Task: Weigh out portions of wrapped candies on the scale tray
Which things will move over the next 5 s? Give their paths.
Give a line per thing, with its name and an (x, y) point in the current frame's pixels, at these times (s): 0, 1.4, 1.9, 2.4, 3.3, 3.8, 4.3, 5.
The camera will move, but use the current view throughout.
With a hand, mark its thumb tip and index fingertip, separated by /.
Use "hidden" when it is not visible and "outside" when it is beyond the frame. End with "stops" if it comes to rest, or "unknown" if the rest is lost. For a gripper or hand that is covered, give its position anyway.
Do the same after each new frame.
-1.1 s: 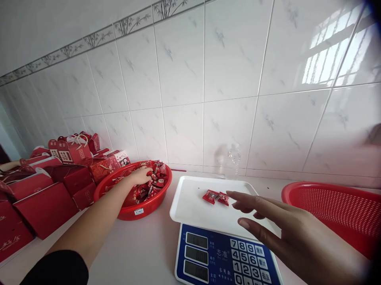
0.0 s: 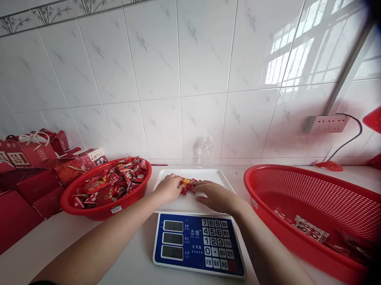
small dark red wrapped candy: hidden hidden hidden hidden hidden hidden (120, 162) (187, 174)
left hand: (182, 186)/(184, 184) (179, 189)/(192, 193) (128, 179)/(133, 175) unknown
right hand: (197, 199)/(188, 194) (200, 189)/(194, 189) (201, 183)/(196, 178) (192, 189)/(186, 184) (199, 188)/(191, 179) (199, 190)/(190, 179) (197, 189)/(190, 180) (203, 190)/(196, 185)

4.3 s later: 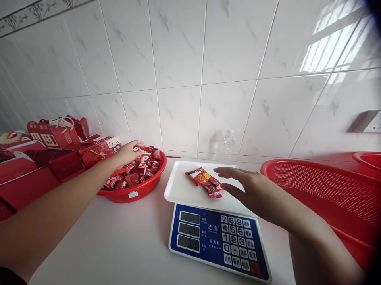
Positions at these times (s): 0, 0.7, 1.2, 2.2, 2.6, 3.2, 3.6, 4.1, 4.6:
small dark red wrapped candy: (138, 149) (207, 167) (213, 173) (213, 177) stops
flat red candy packet: hidden hidden hidden hidden hidden (131, 161) (170, 164) (204, 183) (201, 185)
left hand: (145, 152)/(144, 145) (211, 174)/(212, 166) (209, 170)/(215, 164) (139, 174)/(141, 167) (136, 188)/(144, 172) (134, 169)/(136, 163) (173, 164)/(172, 157) (207, 183)/(205, 173) (167, 166)/(167, 160)
right hand: (222, 183)/(213, 172) (223, 185)/(216, 179) (226, 183)/(218, 179) (217, 180)/(210, 171) (216, 181)/(208, 172) (216, 181)/(210, 173) (224, 184)/(216, 175) stops

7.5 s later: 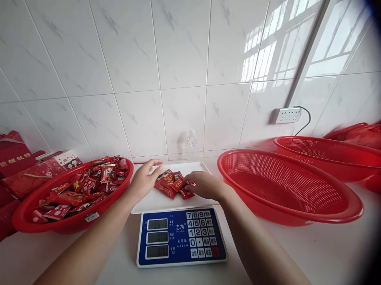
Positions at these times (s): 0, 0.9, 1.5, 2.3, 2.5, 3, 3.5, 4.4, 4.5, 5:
red candy packet with white dots: hidden hidden hidden (113, 171) (157, 175) (194, 162) (185, 175) (181, 175) stops
left hand: (162, 167)/(163, 164) (87, 205)/(89, 200) (95, 206)/(105, 203) (110, 173)/(109, 163) (151, 178)/(149, 162) (162, 176)/(164, 168) (160, 171)/(164, 166) (127, 152)/(135, 149) (125, 152)/(132, 149) (148, 165)/(153, 162)
right hand: (187, 186)/(183, 185) (177, 190)/(170, 176) (178, 192)/(170, 177) (174, 181)/(169, 171) (164, 176)/(162, 169) (190, 163)/(192, 165) (185, 167)/(188, 173) (180, 188)/(174, 176) (184, 197)/(177, 186) (188, 185)/(186, 190)

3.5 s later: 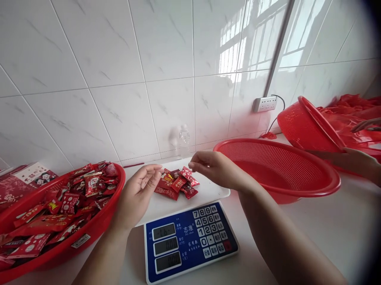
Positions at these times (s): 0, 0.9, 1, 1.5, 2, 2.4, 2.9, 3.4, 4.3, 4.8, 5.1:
flat red candy packet: (167, 191) (167, 191) (167, 191) (167, 191) (167, 191) (167, 191) (167, 191) (167, 191) (167, 191) (169, 184) (169, 183)
small bright red wrapped candy: (178, 184) (178, 184) (178, 184) (178, 184) (176, 185) (174, 185) (176, 186) (176, 186) (179, 188) (173, 172) hidden
left hand: (160, 174)/(163, 167) (117, 158)/(126, 152) (114, 158)/(122, 153) (146, 169)/(151, 165) (168, 184)/(172, 176) (168, 184)/(173, 175) (159, 173)/(162, 168) (141, 168)/(143, 166) (136, 165)/(140, 163) (160, 172)/(166, 170) (173, 180)/(169, 166)
right hand: (188, 166)/(191, 172) (185, 189)/(175, 177) (190, 198)/(179, 187) (191, 184)/(189, 189) (186, 186)/(184, 193) (185, 190)/(181, 190) (177, 176)/(175, 169) (198, 184)/(190, 176) (182, 194)/(172, 185) (171, 168)/(167, 173) (163, 170)/(162, 175)

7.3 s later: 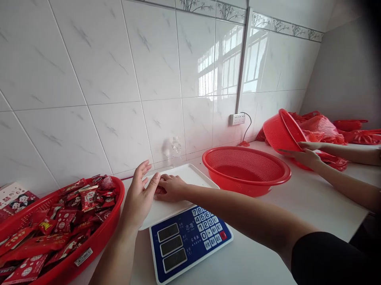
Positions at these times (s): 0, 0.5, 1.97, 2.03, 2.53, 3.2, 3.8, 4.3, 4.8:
flat red candy packet: (160, 190) (176, 175) hidden hidden hidden hidden hidden hidden hidden
left hand: (158, 172)/(150, 161) (157, 172)/(148, 159) (169, 183)/(164, 171) (162, 182)/(159, 171) (105, 224)/(113, 203) (90, 244)/(94, 213) (103, 223)/(97, 218) (97, 221)/(97, 211) (84, 195)/(75, 192)
right hand: (154, 198)/(155, 188) (175, 173)/(177, 172) (208, 169)/(198, 146) (201, 165)/(195, 145) (197, 158)/(193, 146) (197, 193)/(181, 169) (199, 155)/(203, 132) (188, 192)/(174, 172) (186, 195)/(172, 176)

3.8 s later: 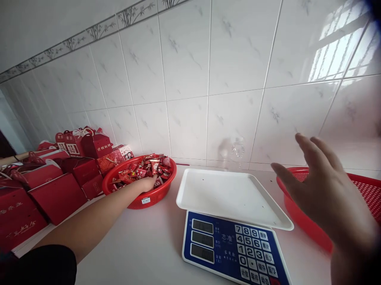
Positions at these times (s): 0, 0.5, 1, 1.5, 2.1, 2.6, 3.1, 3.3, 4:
red candy packet with white label: hidden hidden (145, 158) (208, 167) (213, 178) (221, 188) (214, 187) stops
left hand: (159, 186)/(156, 181) (156, 182)/(157, 176) (153, 162)/(149, 159) (219, 174)/(215, 171) (217, 188)/(213, 175) (230, 195)/(226, 192) (187, 172)/(189, 168) (156, 174)/(161, 173) (152, 178)/(153, 180)
right hand: (263, 165)/(283, 137) (233, 199)/(222, 172) (230, 200)/(219, 175) (236, 195)/(225, 175) (235, 199)/(230, 187) (243, 196)/(238, 197) (238, 193)/(232, 186) stops

